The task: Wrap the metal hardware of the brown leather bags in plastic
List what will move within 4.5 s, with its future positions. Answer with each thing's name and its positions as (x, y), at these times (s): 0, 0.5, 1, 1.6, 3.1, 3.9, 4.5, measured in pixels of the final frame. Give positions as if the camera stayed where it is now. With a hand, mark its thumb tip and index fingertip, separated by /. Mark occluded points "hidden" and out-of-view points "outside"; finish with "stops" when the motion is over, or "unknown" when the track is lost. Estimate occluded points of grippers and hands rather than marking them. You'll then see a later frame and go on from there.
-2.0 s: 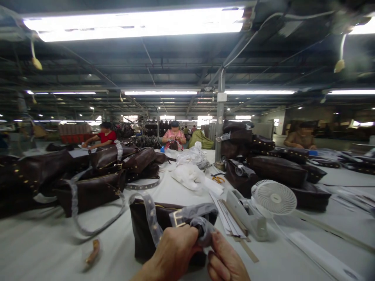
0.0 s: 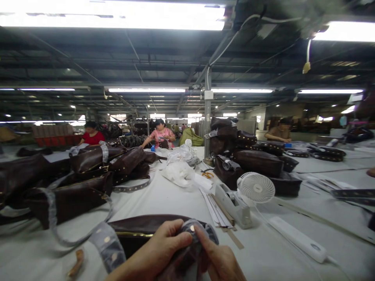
brown leather bag with plastic-wrapped strap: (149, 246) (153, 242) (159, 220) (154, 204) (160, 218) (148, 218) (150, 222)
left hand: (198, 239)/(195, 241) (199, 211)/(196, 214) (183, 193)/(186, 176) (178, 184)/(179, 180) (172, 177)/(170, 183) (160, 173)/(159, 171) (159, 182)/(161, 167)
right hand: (199, 259)/(195, 231) (197, 208)/(195, 185) (187, 177)/(187, 172) (178, 169)/(173, 173) (176, 180)/(168, 178) (166, 171)/(167, 167) (163, 170)/(159, 171)

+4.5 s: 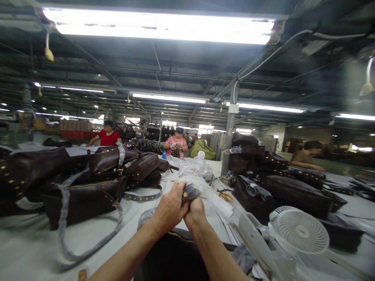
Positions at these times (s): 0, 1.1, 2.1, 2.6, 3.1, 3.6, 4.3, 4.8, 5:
brown leather bag with plastic-wrapped strap: (173, 256) (182, 257) (182, 264) (193, 265) (199, 268) (187, 276) outside outside outside
left hand: (185, 202)/(188, 183) (186, 206)/(188, 195) (184, 201)/(186, 201) (193, 202)/(191, 200) (196, 204)/(193, 199) (185, 211)/(185, 206) (202, 263)/(201, 254) (204, 268)/(205, 264) (201, 269)/(207, 265)
right hand: (188, 187)/(183, 187) (190, 202)/(187, 190) (192, 203)/(188, 196) (198, 200)/(192, 191) (199, 201)/(190, 189) (240, 278)/(218, 265) (226, 249)/(214, 234) (226, 264)/(215, 244) (223, 265)/(210, 244)

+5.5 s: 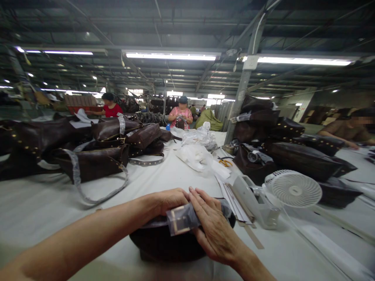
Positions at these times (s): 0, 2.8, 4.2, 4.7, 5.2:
brown leather bag with plastic-wrapped strap: (176, 234) hidden (189, 214) (183, 217) (187, 217)
brown cardboard strip: (251, 234) (251, 234) (244, 217) (257, 246) (244, 225)
right hand: (197, 224)/(188, 194) (269, 190)/(271, 194) (244, 224)/(247, 222) (258, 250)/(265, 255) (256, 244)/(255, 243)

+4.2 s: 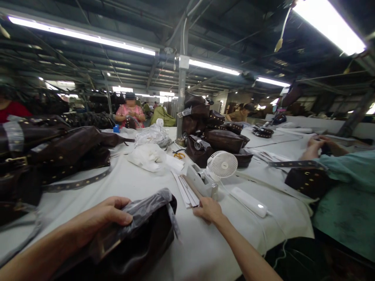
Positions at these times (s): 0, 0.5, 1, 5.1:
brown leather bag with plastic-wrapped strap: (132, 242) (124, 251) (129, 248) (105, 278)
brown and white cardboard strip: hidden (193, 196) (193, 196) (141, 262)
brown cardboard strip: (196, 205) (207, 227) (197, 212) (204, 219)
left hand: (130, 218)/(135, 208) (128, 219)/(135, 211) (131, 219)/(134, 213) (126, 232)/(127, 226)
right hand: (197, 212)/(199, 208) (208, 230)/(213, 232) (207, 225)/(206, 225) (142, 242)/(140, 256)

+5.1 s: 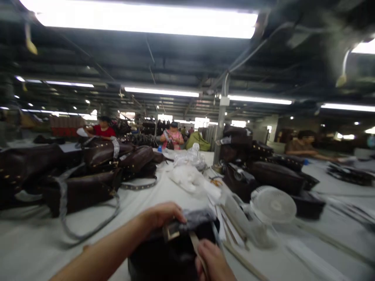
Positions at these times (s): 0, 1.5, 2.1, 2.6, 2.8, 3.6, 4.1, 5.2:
brown leather bag with plastic-wrapped strap: (173, 250) (181, 249) (172, 243) (172, 241) (173, 241) (180, 245) (173, 250) (168, 242)
brown and white cardboard strip: (197, 250) outside outside (214, 279) (215, 276) (204, 267) (199, 252) (194, 233)
left hand: (185, 224)/(185, 220) (190, 218)/(188, 220) (181, 212)/(184, 210) unknown
right hand: (194, 240)/(192, 250) (247, 251)/(254, 274) (206, 250)/(206, 262) (201, 243)/(206, 255) (202, 241)/(206, 251) (192, 226)/(192, 234) (188, 223)/(185, 229) (180, 196)/(178, 198)

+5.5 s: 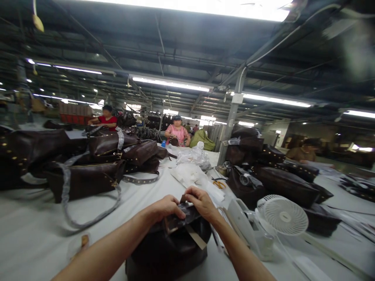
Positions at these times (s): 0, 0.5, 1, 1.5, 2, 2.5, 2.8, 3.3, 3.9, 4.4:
brown leather bag with plastic-wrapped strap: (169, 248) (171, 251) (171, 248) (171, 249) (170, 250) (171, 253) (171, 252) (167, 248) (164, 254) (174, 240)
brown and white cardboard strip: (193, 234) (189, 217) (184, 203) (186, 208) (187, 211) (188, 210) (186, 206) (184, 205) (183, 206) (187, 210)
left hand: (183, 218)/(184, 213) (184, 218)/(185, 213) (185, 220)/(185, 216) (187, 220)/(184, 216) (185, 221)/(181, 210) (186, 220)/(191, 215) (183, 217)/(190, 214) (181, 214)/(187, 212) (181, 216)/(188, 213) (183, 221)/(194, 216)
right hand: (187, 194)/(185, 197) (205, 237)/(196, 232) (189, 209)/(187, 211) (187, 211)/(187, 213) (189, 208)/(186, 211) (190, 207)/(186, 208) (188, 204)/(185, 206) (190, 220)/(188, 225) (188, 219)/(185, 221) (188, 213)/(182, 211)

